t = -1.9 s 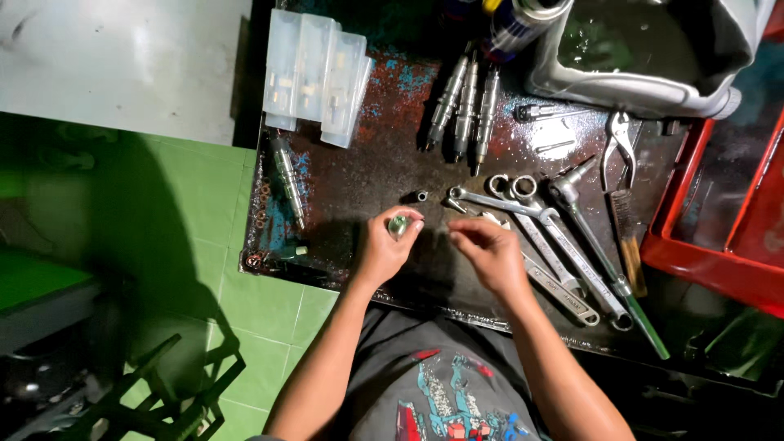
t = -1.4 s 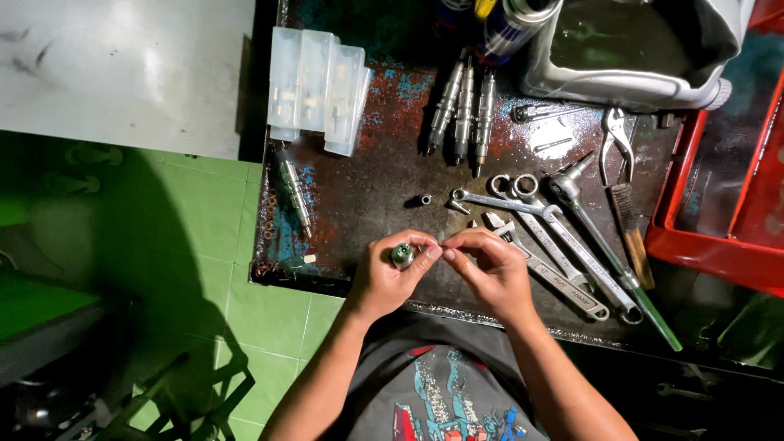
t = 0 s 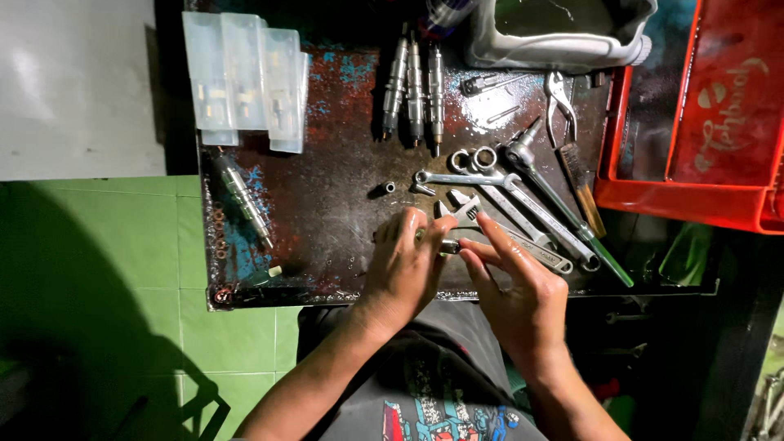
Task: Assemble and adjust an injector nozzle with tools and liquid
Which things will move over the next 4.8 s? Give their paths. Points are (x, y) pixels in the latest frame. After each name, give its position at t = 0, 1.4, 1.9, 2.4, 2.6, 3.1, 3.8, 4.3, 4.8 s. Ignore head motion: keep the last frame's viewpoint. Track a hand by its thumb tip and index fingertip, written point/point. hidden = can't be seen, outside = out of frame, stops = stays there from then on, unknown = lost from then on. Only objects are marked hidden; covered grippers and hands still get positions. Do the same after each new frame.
steel fuel injector body: (435, 244) (464, 259) (462, 243) (402, 237) (366, 240) (377, 248) (392, 256) (435, 265) (439, 260)
left hand: (447, 250)/(449, 225) (476, 257)/(485, 246) (475, 242)/(481, 230) (420, 234)/(424, 226) (387, 234)/(388, 228) (397, 243)/(399, 238) (412, 250)/(413, 242) (441, 259)/(449, 251) (437, 249)/(449, 244)
right hand: (469, 250)/(479, 214) (486, 267)/(490, 260) (480, 257)/(482, 251) (483, 247)/(485, 243) (476, 249)/(478, 246) (484, 251)/(471, 239) (431, 258)/(431, 247) (434, 278)/(446, 259) (448, 262)/(451, 255)

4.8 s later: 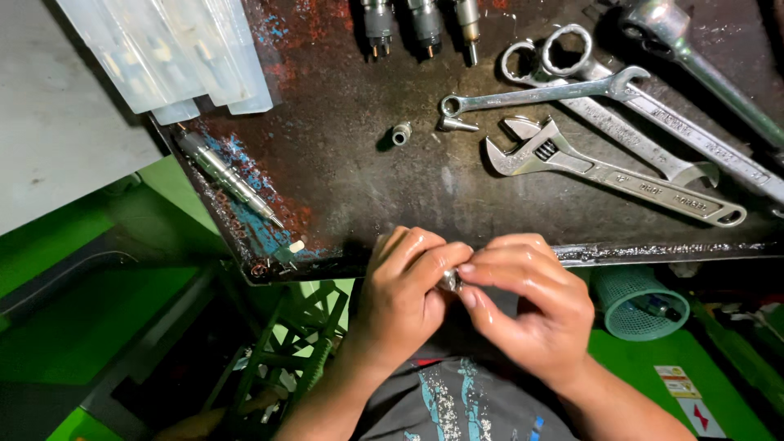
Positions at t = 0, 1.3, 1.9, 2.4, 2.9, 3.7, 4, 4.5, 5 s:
steel fuel injector body: (448, 281) (356, 236) (358, 241) (386, 245) (397, 246) (393, 257) (390, 254) (382, 261) (388, 269)
adjustable wrench: (608, 175) (608, 175) (607, 143) (626, 140) stops
slim combination wrench: (540, 96) (540, 96) (537, 82) (542, 63) stops
long combination wrench: (676, 125) (676, 125) (682, 119) (696, 106) stops
wide combination wrench: (612, 125) (612, 125) (620, 113) (638, 101) stops
long ratchet handle with socket: (735, 102) (735, 102) (722, 116) (644, 125) stops
left hand: (447, 260)/(465, 254) (371, 231)/(370, 217) (372, 240)/(374, 228) (404, 244)/(406, 228) (402, 245)/(415, 228) (415, 247)/(417, 245) (411, 246)/(413, 243) (407, 252)/(407, 248) (413, 258)/(413, 256)
right hand: (460, 289)/(466, 277) (449, 244)/(438, 222) (584, 143)/(596, 135) (432, 247)/(429, 241) (418, 244)/(418, 240) (455, 251)/(462, 241) (469, 200)/(469, 194) (535, 206)/(539, 201) (495, 219)/(502, 210)

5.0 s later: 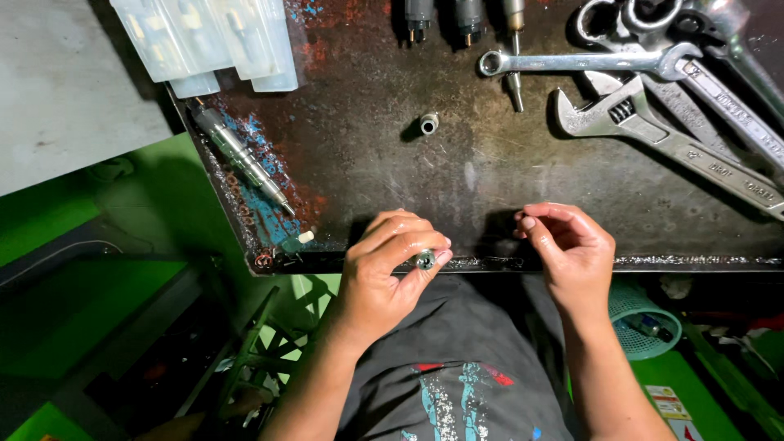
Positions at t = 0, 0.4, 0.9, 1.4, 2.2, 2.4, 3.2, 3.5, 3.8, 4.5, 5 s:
steel fuel injector body: (423, 260) (427, 257) (437, 259) (428, 259) (339, 246) (304, 232) (359, 143) (368, 143) (367, 159) (376, 170) (373, 166)
cylindrical nozzle retaining nut: (429, 124) (429, 124) (429, 124) (429, 124) (518, 183) (580, 155) (420, 116) stops
left hand: (449, 250)/(450, 247) (452, 249)/(454, 241) (446, 255)/(458, 239) (432, 263)/(448, 238) (367, 233)/(366, 221) (328, 227)/(314, 196) (367, 145)/(346, 100) (378, 148)/(358, 103) (385, 171)/(350, 128) (391, 174)/(364, 161) (390, 164)/(360, 169)
right hand: (521, 220)/(529, 212) (511, 226)/(521, 217) (450, 266)/(458, 259) (441, 269)/(440, 257) (536, 178)/(545, 164) (589, 159)/(603, 146) (660, 155)/(671, 164) (693, 178)/(695, 184) (687, 186)/(683, 189) (574, 247)/(571, 242) (529, 268)/(519, 258)

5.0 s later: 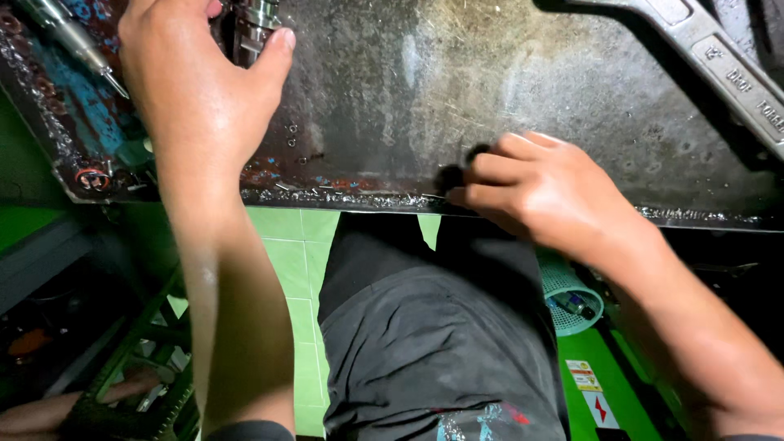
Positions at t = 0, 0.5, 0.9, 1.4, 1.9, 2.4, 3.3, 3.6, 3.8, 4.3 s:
steel fuel injector body: (255, 27) outside (261, 5) (278, 9) (259, 34) outside hidden hidden hidden hidden
left hand: (285, 33)/(230, 24) (276, 33)/outside (284, 42)/outside (300, 50)/outside (290, 42)/outside unknown
right hand: (471, 209)/(459, 197) (455, 205)/(441, 190) (700, 109)/(683, 104) unknown

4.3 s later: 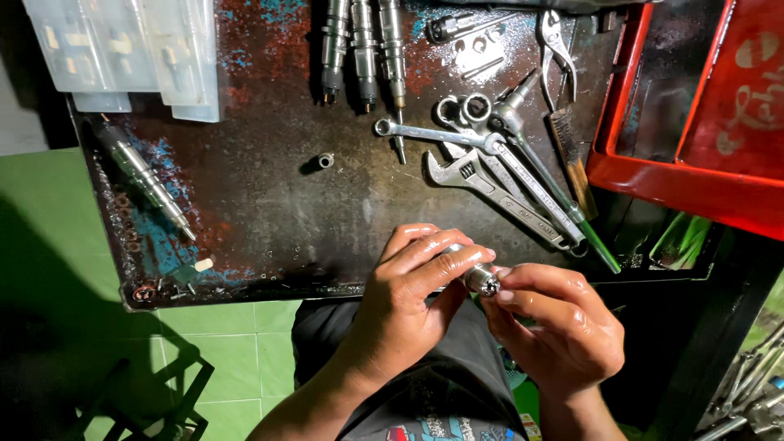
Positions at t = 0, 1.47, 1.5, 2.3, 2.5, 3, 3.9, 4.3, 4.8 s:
steel fuel injector body: (474, 276) (403, 280) (404, 280) (264, 299) (269, 319) (288, 326) (307, 310) (290, 275) (232, 265)
cylindrical nozzle retaining nut: (325, 160) (325, 160) (325, 160) (325, 160) (325, 160) (325, 160) (325, 160) (325, 160) (302, 181)
small steel nozzle tip: (399, 149) (399, 149) (399, 149) (362, 214) (330, 290) (356, 281) (371, 277) (335, 247) (261, 232)
left hand: (471, 267)/(492, 257) (406, 273)/(420, 260) (403, 276)/(418, 260) (283, 316)/(284, 276) (283, 341)/(284, 296) (306, 342)/(298, 301) (333, 314)/(323, 280) (305, 284)/(300, 257) (253, 268)/(236, 248)
right hand: (488, 299)/(505, 298) (412, 297)/(440, 304) (411, 303)/(443, 303) (360, 209)/(362, 203) (339, 298)/(326, 283) (371, 275)/(359, 268) (355, 281)/(365, 275) (348, 225)/(352, 214) (283, 243)/(257, 215)

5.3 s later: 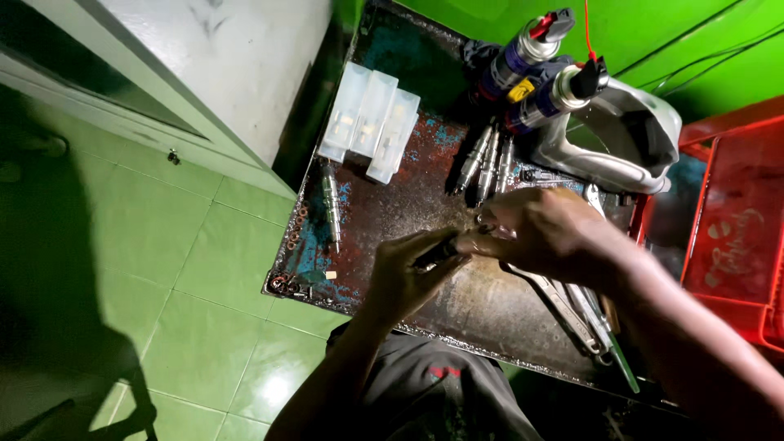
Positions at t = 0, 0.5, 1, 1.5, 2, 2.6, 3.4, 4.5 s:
steel fuel injector body: (439, 252) (455, 254) (495, 273) (552, 300) (564, 309) (554, 298) (499, 284) (455, 276)
cylindrical nozzle retaining nut: (481, 225) (485, 240) (519, 260) (575, 287) (587, 294) (574, 288) (521, 286) (443, 305)
adjustable wrench: (555, 303) (555, 303) (555, 303) (555, 303) (555, 303) (555, 303) (536, 279) (533, 313)
left hand: (468, 259)/(461, 236) (480, 266)/(474, 236) (524, 286)/(521, 252) (578, 312)/(570, 282) (581, 322)/(581, 301) (565, 309)/(565, 295) (517, 294)/(520, 275) (470, 290)/(454, 254)
right hand: (486, 248)/(481, 236) (489, 241)/(500, 238) (537, 267)/(542, 260) (597, 295)/(604, 296) (595, 310)/(600, 303) (582, 292)/(593, 303) (521, 271)/(523, 294) (504, 307)/(509, 298)

